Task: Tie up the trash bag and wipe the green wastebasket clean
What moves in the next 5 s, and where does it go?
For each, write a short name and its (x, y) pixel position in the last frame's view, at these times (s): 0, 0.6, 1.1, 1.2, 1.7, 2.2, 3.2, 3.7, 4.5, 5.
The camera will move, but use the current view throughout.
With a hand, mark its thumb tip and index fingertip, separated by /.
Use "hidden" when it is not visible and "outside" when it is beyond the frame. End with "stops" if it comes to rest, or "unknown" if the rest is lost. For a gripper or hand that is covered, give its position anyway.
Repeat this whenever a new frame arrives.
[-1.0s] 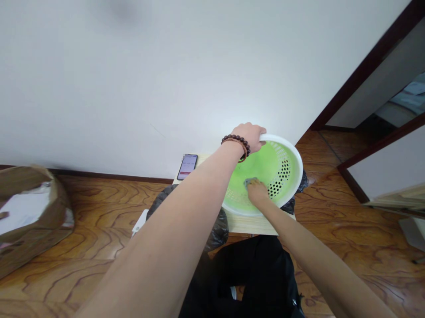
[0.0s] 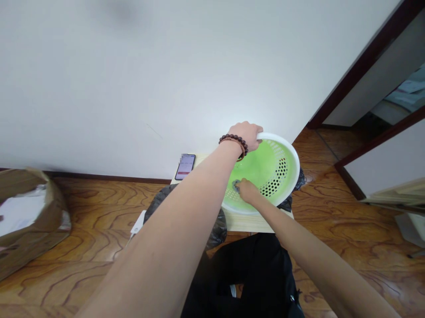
small gray wiping cloth: (236, 185) (233, 180) (255, 178) (256, 177) (242, 184) (231, 184) (250, 182) (245, 184) (243, 182) (249, 180)
right hand: (241, 187)/(238, 188) (228, 181)/(226, 184) (254, 184)/(252, 184) (255, 184)/(252, 184) (247, 186)/(243, 186) (235, 185)/(230, 185) (254, 185)/(250, 186) (250, 185)/(247, 187) (249, 185)/(245, 187) (227, 177)/(224, 180)

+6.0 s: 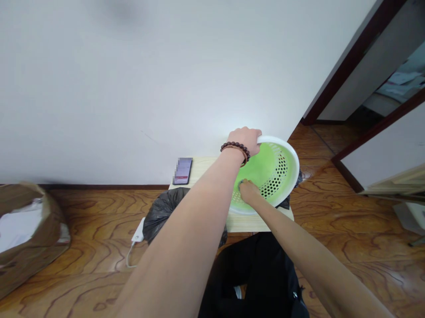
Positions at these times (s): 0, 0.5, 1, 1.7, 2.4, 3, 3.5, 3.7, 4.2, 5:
left hand: (260, 143)/(258, 140) (259, 142)/(255, 140) (258, 142)/(255, 140) (258, 142)/(255, 140) (258, 143)/(255, 141) (257, 142)/(255, 140) (256, 143)/(255, 140) (251, 149)/(250, 143) (250, 144)/(254, 124) (262, 141)/(261, 136)

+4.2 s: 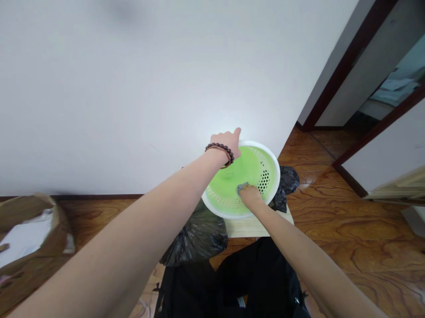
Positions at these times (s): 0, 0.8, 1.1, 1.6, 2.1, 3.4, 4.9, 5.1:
green wastebasket with white rim: (240, 179) (242, 176) (243, 175) (243, 178) (244, 177) (243, 177) (233, 177) (232, 181)
small gray wiping cloth: (242, 187) (235, 187) (236, 187) (236, 188) (234, 188) (228, 189) (240, 181) (242, 179)
left hand: (236, 150)/(240, 133) (247, 147)/(248, 143) (247, 146)/(247, 142) (247, 147)/(246, 143) (244, 148)/(242, 144) (238, 151)/(242, 145) (216, 152)/(217, 140) (228, 147)/(237, 126)
right hand: (244, 193)/(242, 194) (239, 191)/(237, 192) (239, 192)/(237, 193) (239, 194)/(237, 193) (237, 194)/(235, 194) (232, 190)/(229, 191) (238, 188)/(238, 189) (239, 187)/(238, 187)

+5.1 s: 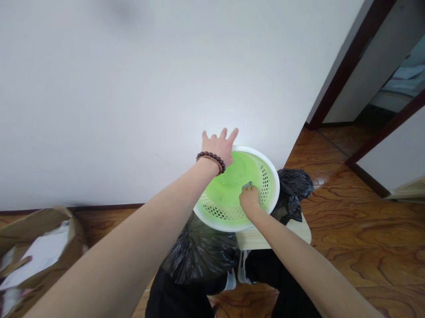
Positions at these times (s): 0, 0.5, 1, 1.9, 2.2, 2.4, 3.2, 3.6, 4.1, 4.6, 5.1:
green wastebasket with white rim: (236, 188) (244, 186) stops
small gray wiping cloth: (247, 185) (237, 194) (247, 187) (221, 197) (244, 194) (239, 197) (224, 196) (244, 191) (224, 196) (220, 196) (239, 199)
left hand: (229, 154)/(238, 132) (247, 151)/(247, 147) (245, 152)/(244, 146) (244, 154)/(246, 148) (244, 154)/(244, 148) (245, 154)/(245, 148) (245, 154)/(246, 148) (246, 154)/(248, 148) (243, 154)/(244, 148) stops
right hand: (244, 195)/(244, 195) (238, 199)/(236, 198) (249, 193)/(248, 193) (224, 200)/(224, 203) (248, 196)/(246, 198) (240, 200)/(241, 200) (227, 197)/(225, 198) (247, 194)/(246, 195) (230, 200)/(226, 200) (222, 199)/(214, 196) (245, 202)/(239, 205)

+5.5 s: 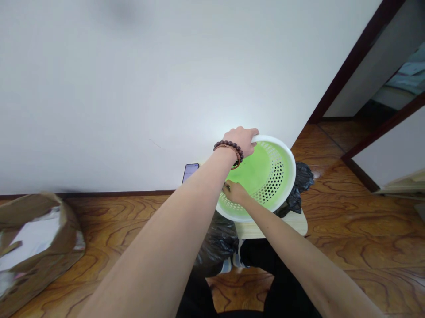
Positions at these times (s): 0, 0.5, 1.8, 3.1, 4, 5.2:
small gray wiping cloth: (227, 186) (241, 184) (260, 175) (230, 189) (237, 192) hidden
left hand: (256, 144)/(256, 138) (257, 144)/(258, 138) (230, 149)/(230, 129) (256, 145)/(252, 141) stops
right hand: (227, 188)/(226, 187) (243, 186)/(241, 185) (255, 184)/(254, 185) (236, 191)/(232, 193) (245, 194)/(241, 197) unknown

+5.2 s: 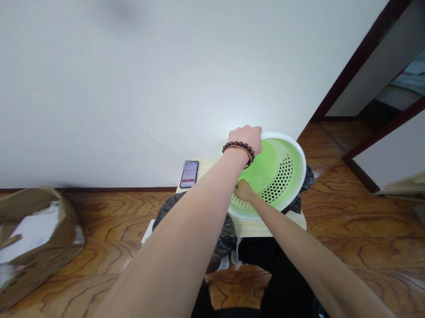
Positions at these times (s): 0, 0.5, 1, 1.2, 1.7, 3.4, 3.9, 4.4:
small gray wiping cloth: hidden (260, 173) (252, 182) (248, 186) (232, 185) hidden (237, 189) (233, 186)

